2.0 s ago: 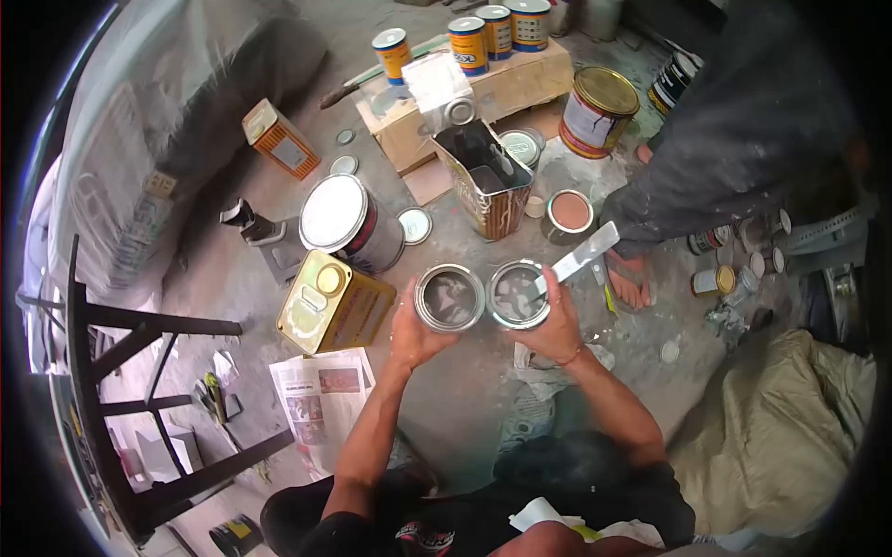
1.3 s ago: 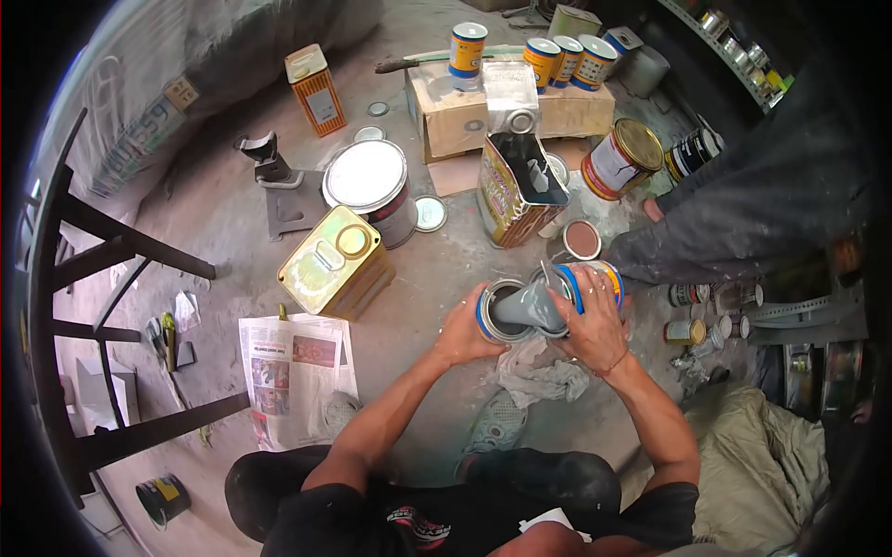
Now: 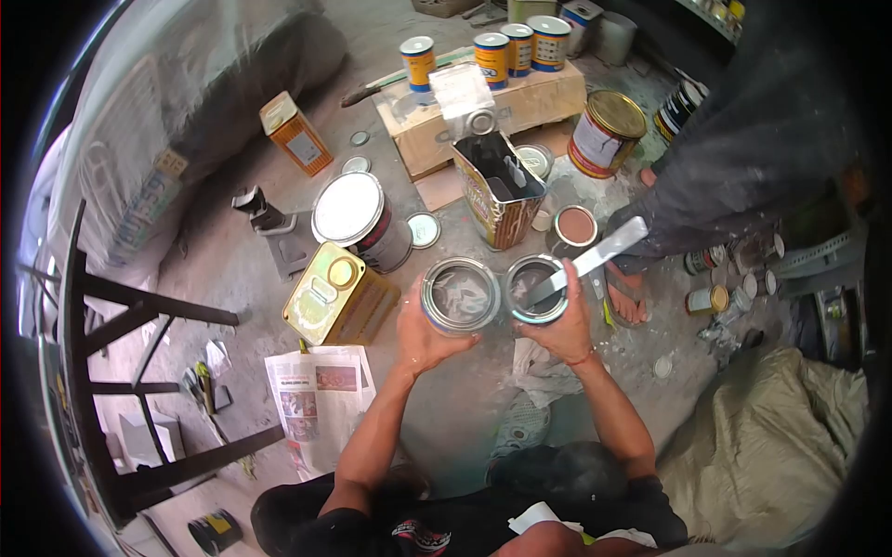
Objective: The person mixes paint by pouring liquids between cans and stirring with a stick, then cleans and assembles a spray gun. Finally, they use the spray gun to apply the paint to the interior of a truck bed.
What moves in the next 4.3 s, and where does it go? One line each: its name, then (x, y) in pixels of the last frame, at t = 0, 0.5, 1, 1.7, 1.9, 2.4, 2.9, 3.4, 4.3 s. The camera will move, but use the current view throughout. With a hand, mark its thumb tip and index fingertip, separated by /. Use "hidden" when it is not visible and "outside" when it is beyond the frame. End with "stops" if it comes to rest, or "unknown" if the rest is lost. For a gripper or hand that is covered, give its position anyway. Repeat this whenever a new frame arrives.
small blue and yellow paint can: (460, 295) (463, 297) (464, 294) (465, 297) (487, 308) (493, 308) (491, 309) (471, 298) (456, 294)
small blue and yellow paint can: (537, 290) (509, 306) (509, 306) (548, 288) (549, 285) (562, 275) (563, 266) (548, 276) (502, 302)
flat metal stirring stick: (588, 260) (542, 267) (540, 268) (604, 256) (585, 247) (529, 256) (516, 260) (603, 241) (533, 262)
left hand: (475, 334)/(432, 271) (451, 331)/(449, 266) (451, 328)/(466, 264) (484, 332)/(454, 279) (500, 346)/(473, 290) (501, 346)/(469, 279) (499, 347)/(467, 281) (486, 342)/(450, 275) (442, 327)/(456, 264)
right hand: (518, 322)/(567, 259) (499, 336)/(522, 278) (497, 334)/(521, 278) (531, 320)/(580, 258) (546, 322)/(559, 257) (550, 320)/(527, 273) (549, 311)/(523, 274) (527, 312)/(579, 242) (493, 333)/(514, 273)

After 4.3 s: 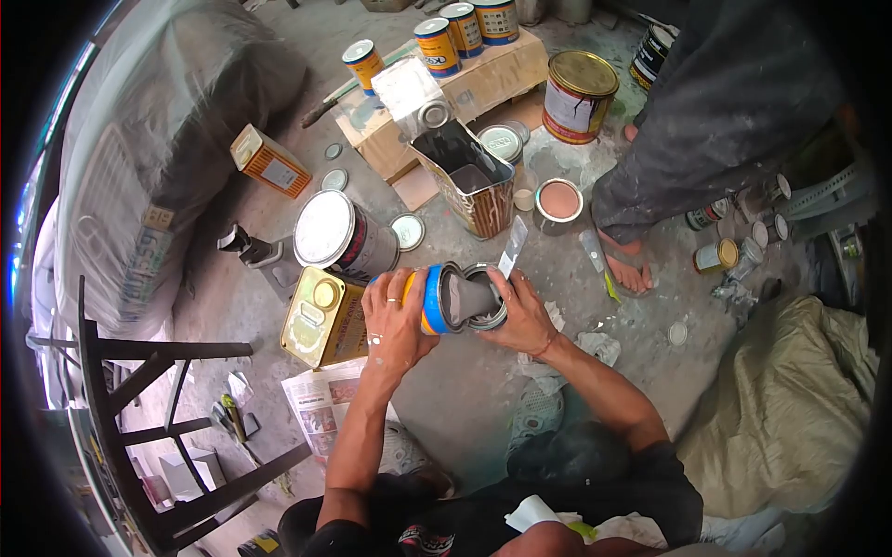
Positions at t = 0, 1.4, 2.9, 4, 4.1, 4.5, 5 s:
small blue and yellow paint can: (432, 299) (480, 305) (437, 301) (447, 292) (446, 292) (472, 303) (472, 306)
small blue and yellow paint can: (485, 298) (523, 270) (489, 298) (517, 285) (520, 279) (513, 269) (518, 253)
flat metal stirring stick: (510, 251) (498, 241) (521, 247) (567, 245) (575, 231) (504, 234) (453, 279)
left hand: (427, 333)/(425, 270) (491, 344)/(452, 280) (434, 338)/(411, 274) (461, 329)/(421, 268) (467, 329)/(427, 274) (488, 342)/(454, 280) (484, 344)/(446, 281)
right hand: (483, 330)/(491, 267) (526, 316)/(486, 265) (486, 330)/(501, 263) (505, 322)/(538, 251) (510, 314)/(544, 241) (520, 310)/(485, 254) (520, 302)/(477, 280)

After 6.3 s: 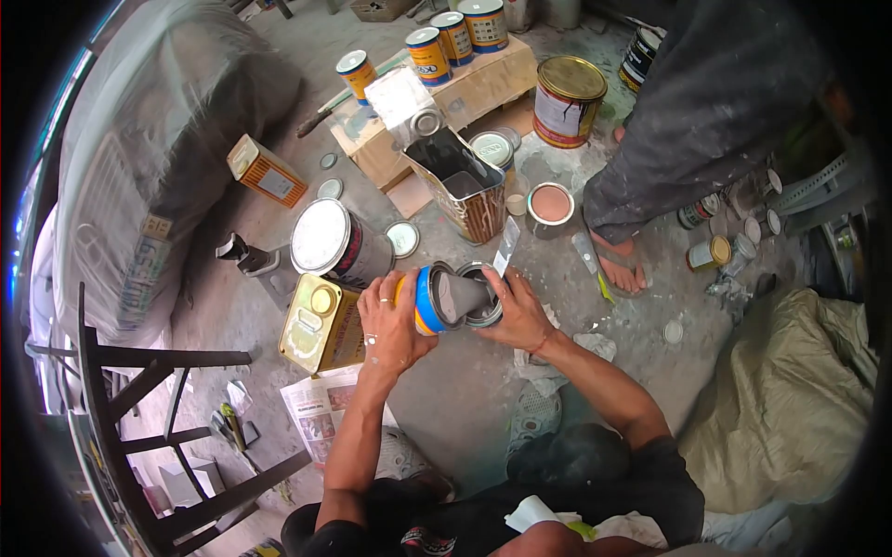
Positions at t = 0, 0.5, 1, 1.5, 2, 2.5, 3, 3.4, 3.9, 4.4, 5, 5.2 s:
small blue and yellow paint can: (426, 299) (435, 299) (444, 295) (468, 298) (461, 301) (436, 298) (426, 302) (426, 302) (433, 289) (461, 298) stops
small blue and yellow paint can: (479, 297) (485, 299) (511, 271) (506, 252) (505, 249) (505, 269) (482, 296) (483, 297) (501, 287) (495, 266) (508, 248) (500, 254)
flat metal stirring stick: (505, 251) (512, 252) (557, 221) (482, 245) (465, 268) (555, 227) (515, 248) (510, 252) (550, 241) (524, 220) (480, 265) (491, 245)
left hand: (426, 335)/(413, 270) (431, 333)/(426, 268) (464, 329)/(424, 276) (484, 335)/(445, 275) (476, 336)/(431, 276) (455, 335)/(405, 279) (428, 338)/(409, 274) (426, 335)/(420, 273) (448, 326)/(407, 270) (477, 333)/(435, 281) stops
right hand: (480, 328)/(484, 267) (483, 327)/(494, 266) (506, 306)/(527, 232) (515, 295)/(474, 260) (508, 292)/(473, 273) (494, 304)/(530, 232) (481, 325)/(493, 263) (482, 328)/(490, 267) (489, 325)/(521, 252) (512, 302)/(489, 238) (512, 288)/(483, 271) (508, 291)/(473, 259)

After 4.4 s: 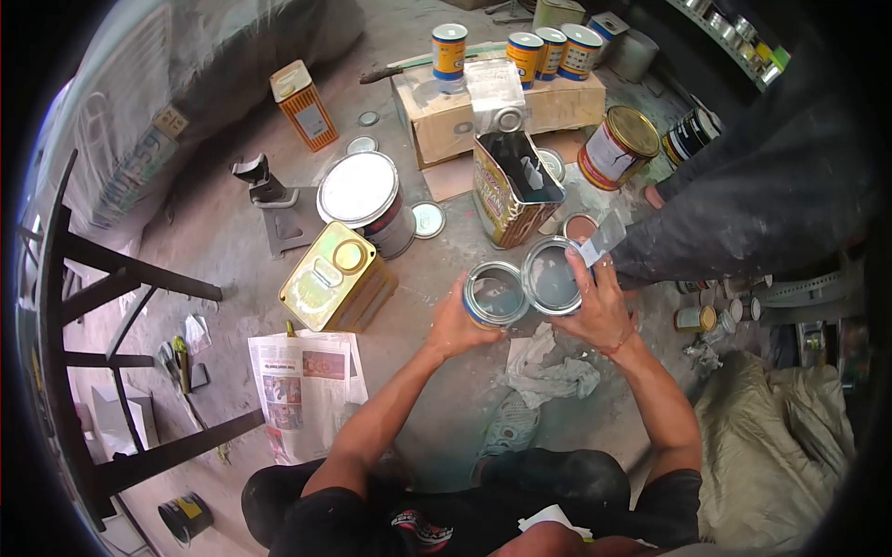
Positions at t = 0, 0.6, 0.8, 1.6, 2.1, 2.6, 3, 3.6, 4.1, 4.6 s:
small blue and yellow paint can: (495, 295) (498, 299) (497, 300) (468, 292) (465, 297) (472, 289) (493, 303) (490, 307) (478, 298) (477, 292)
small blue and yellow paint can: (556, 276) (573, 263) (567, 267) (518, 305) (510, 309) (545, 297) (555, 281) (558, 265) (547, 277) (523, 302)
flat metal stirring stick: (596, 244) (543, 271) (560, 256) (566, 269) (551, 271) (603, 267) (568, 258) (514, 285) (599, 243) (568, 263)
left hand: (502, 333)/(472, 272) (506, 336)/(474, 270) (504, 336)/(470, 270) (458, 327)/(461, 258) (451, 326)/(475, 267) (479, 328)/(448, 261) (499, 343)/(473, 276) (493, 346)/(465, 277) (487, 341)/(454, 271) (466, 327)/(464, 260)
right hand: (555, 312)/(568, 249) (560, 300)/(550, 277) (556, 302)/(548, 263) (503, 333)/(544, 275) (500, 339)/(532, 281) (524, 330)/(577, 269) (546, 317)/(543, 269) (547, 304)/(531, 293) (533, 312)/(573, 244) (509, 332)/(546, 273)

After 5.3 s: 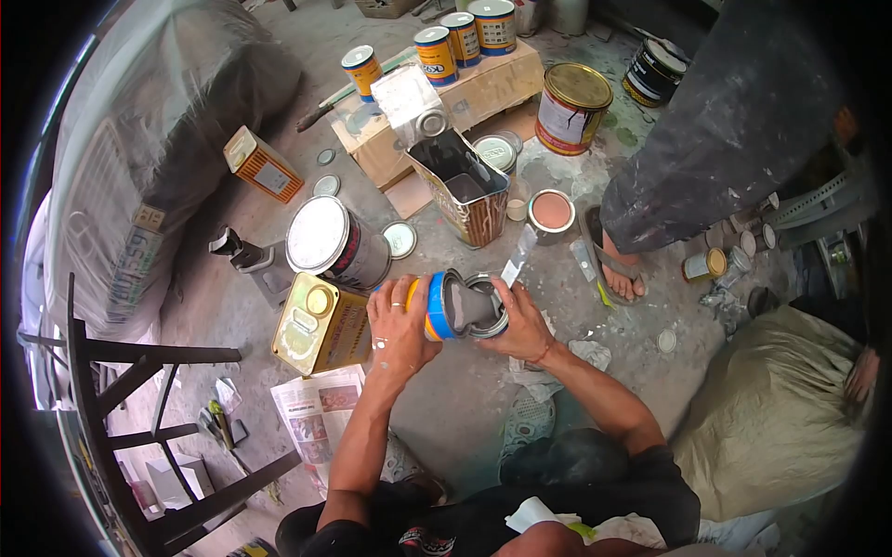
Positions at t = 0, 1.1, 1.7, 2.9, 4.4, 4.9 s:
small blue and yellow paint can: (433, 306) (451, 312) (429, 305) (434, 292) (420, 289) (423, 292)
small blue and yellow paint can: (485, 308) (507, 256) (496, 268) (487, 297) stops
flat metal stirring stick: (516, 260) (475, 272) (546, 218) (527, 251) (532, 297) (531, 298)
left hand: (432, 338)/(427, 277) (467, 348)/(426, 287) (455, 340)/(408, 284) (436, 329)/(406, 269) (442, 312)/(404, 281) (442, 315)/(409, 287)
right hand: (482, 338)/(495, 275) (506, 304)/(464, 284) (482, 313)/(505, 232) (477, 329)/(502, 265) (467, 320)/(497, 277) (520, 385)/(534, 369)

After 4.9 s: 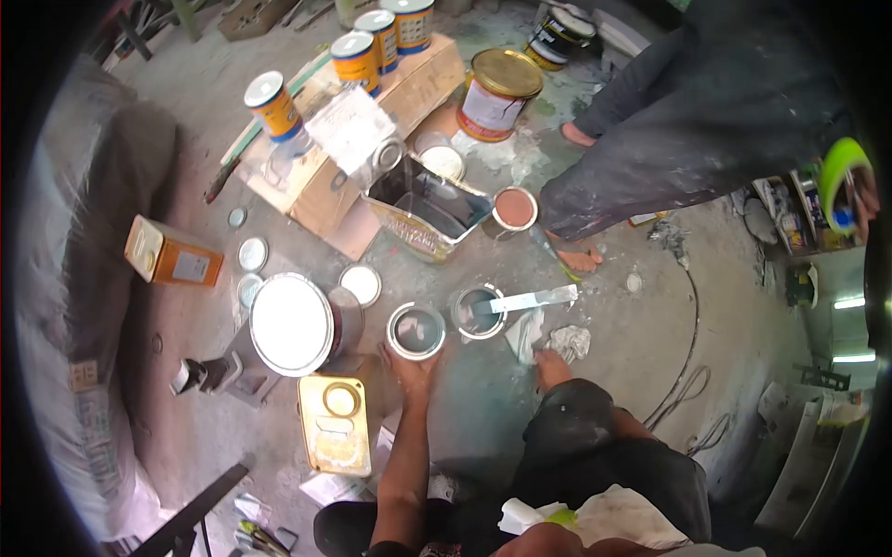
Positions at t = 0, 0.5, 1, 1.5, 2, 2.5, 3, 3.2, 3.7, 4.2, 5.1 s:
flat metal stirring stick: (530, 299) (530, 299) (498, 296) (502, 306) (501, 305) (526, 301) (467, 322) (441, 318) (432, 322) (445, 322) (435, 317)
left hand: (440, 345)/(394, 330) (443, 342)/(398, 325) (446, 361)/(409, 347) (488, 479)/(487, 441) (537, 489)/(534, 442) (530, 513)/(528, 468) (528, 513)/(528, 470) (525, 518)/(526, 475) (520, 521)/(521, 479) (519, 518)/(518, 475) (516, 508)/(516, 463)
right hand: (529, 372)/(535, 353) (532, 315)/(538, 277) (496, 302)/(492, 293) (498, 304)/(497, 299) (497, 312)/(498, 308) (522, 307)/(520, 301) (465, 325)/(466, 319) (427, 332)/(431, 322) (425, 334)/(430, 326) (432, 338)/(433, 329) (430, 331)/(430, 322)

